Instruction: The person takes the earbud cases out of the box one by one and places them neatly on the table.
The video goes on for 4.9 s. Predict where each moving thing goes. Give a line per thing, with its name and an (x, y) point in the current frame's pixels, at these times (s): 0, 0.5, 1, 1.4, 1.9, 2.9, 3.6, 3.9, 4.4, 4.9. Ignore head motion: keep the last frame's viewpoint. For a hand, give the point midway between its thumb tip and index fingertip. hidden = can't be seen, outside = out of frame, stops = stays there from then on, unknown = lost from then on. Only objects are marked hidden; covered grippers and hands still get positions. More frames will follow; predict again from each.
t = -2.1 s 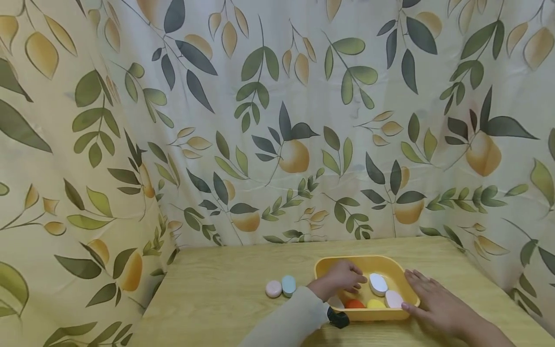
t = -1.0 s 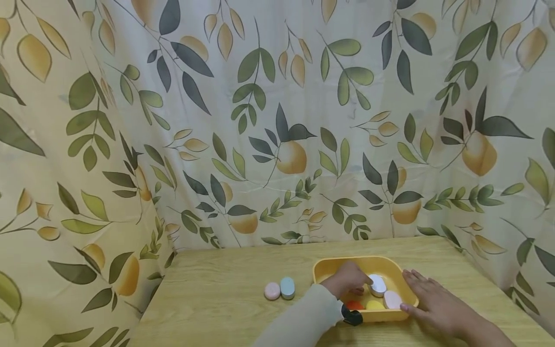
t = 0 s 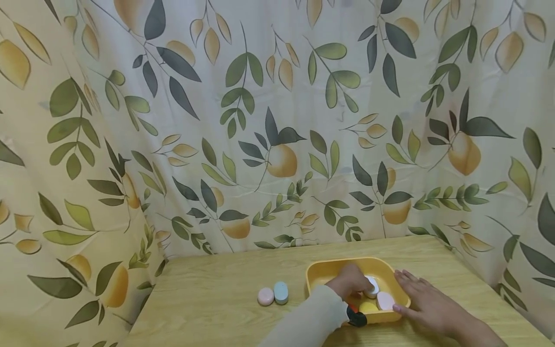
white oval earbud case: (371, 286) (373, 287) (373, 287) (372, 283) (365, 279) (332, 273) (318, 274) (316, 274) (305, 275) (297, 275)
left hand: (379, 290) (381, 288) (382, 286) (381, 283) (375, 276) (343, 270) (328, 271) (326, 271) (317, 272) (308, 271)

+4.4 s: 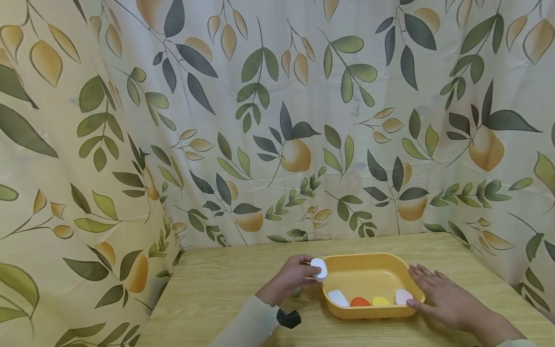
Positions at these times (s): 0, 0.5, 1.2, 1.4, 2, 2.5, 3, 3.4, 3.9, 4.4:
white oval earbud case: (318, 269) (309, 269) (297, 270) (294, 272) (285, 275) (278, 277) (272, 280) (268, 281) (264, 283) (264, 284)
left hand: (330, 266) (320, 265) (307, 266) (304, 267) (294, 270) (288, 273) (282, 275) (279, 277) (274, 278) (273, 280)

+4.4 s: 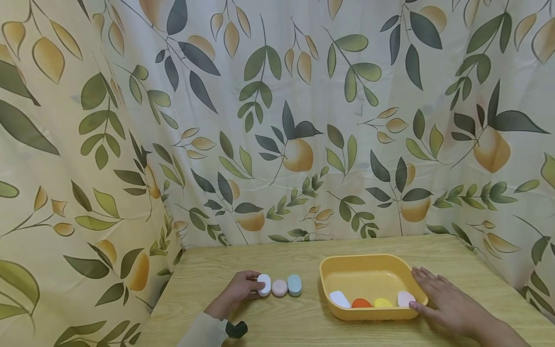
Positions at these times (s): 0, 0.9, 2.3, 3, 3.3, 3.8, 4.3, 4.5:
left hand: (274, 280) (276, 282) (274, 282) (274, 279) (273, 273) (280, 268) (291, 266) (294, 266)

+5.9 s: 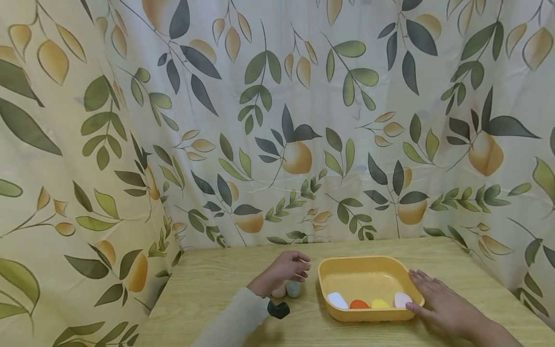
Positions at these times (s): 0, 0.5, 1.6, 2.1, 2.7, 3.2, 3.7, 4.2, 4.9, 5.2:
left hand: (320, 263) (330, 263) (351, 273) (359, 285) (357, 287) (355, 299) (354, 303) (352, 308) (355, 301) (357, 297)

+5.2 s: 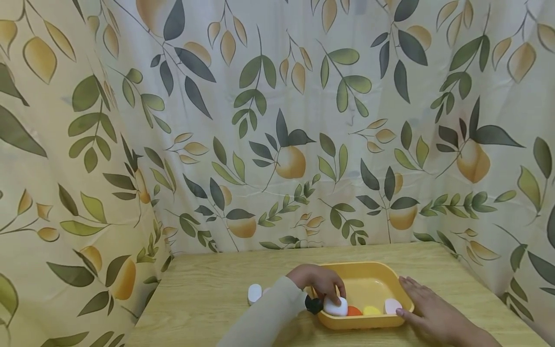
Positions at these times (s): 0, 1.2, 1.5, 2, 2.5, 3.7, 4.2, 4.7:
white square earbud case: (336, 307) (348, 297) (347, 295) (340, 291) (330, 286) (290, 287) (271, 289) (255, 280)
left hand: (350, 302) (359, 292) (358, 289) (351, 284) (340, 280) (301, 281) (282, 281) (263, 274)

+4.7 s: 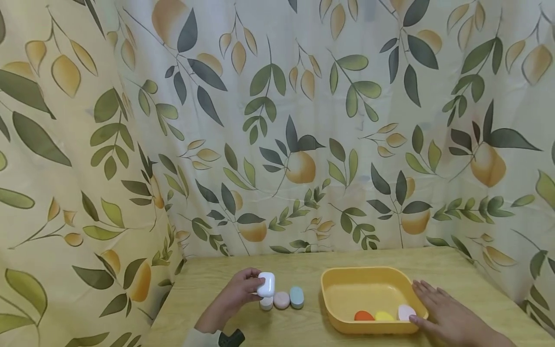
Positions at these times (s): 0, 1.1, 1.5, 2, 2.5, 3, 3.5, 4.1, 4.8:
white square earbud case: (266, 284) (245, 286) (244, 287) (243, 290) (246, 294) (247, 296) (249, 297) stops
left hand: (274, 278) (255, 280) (253, 281) (253, 284) (256, 288) (257, 291) stops

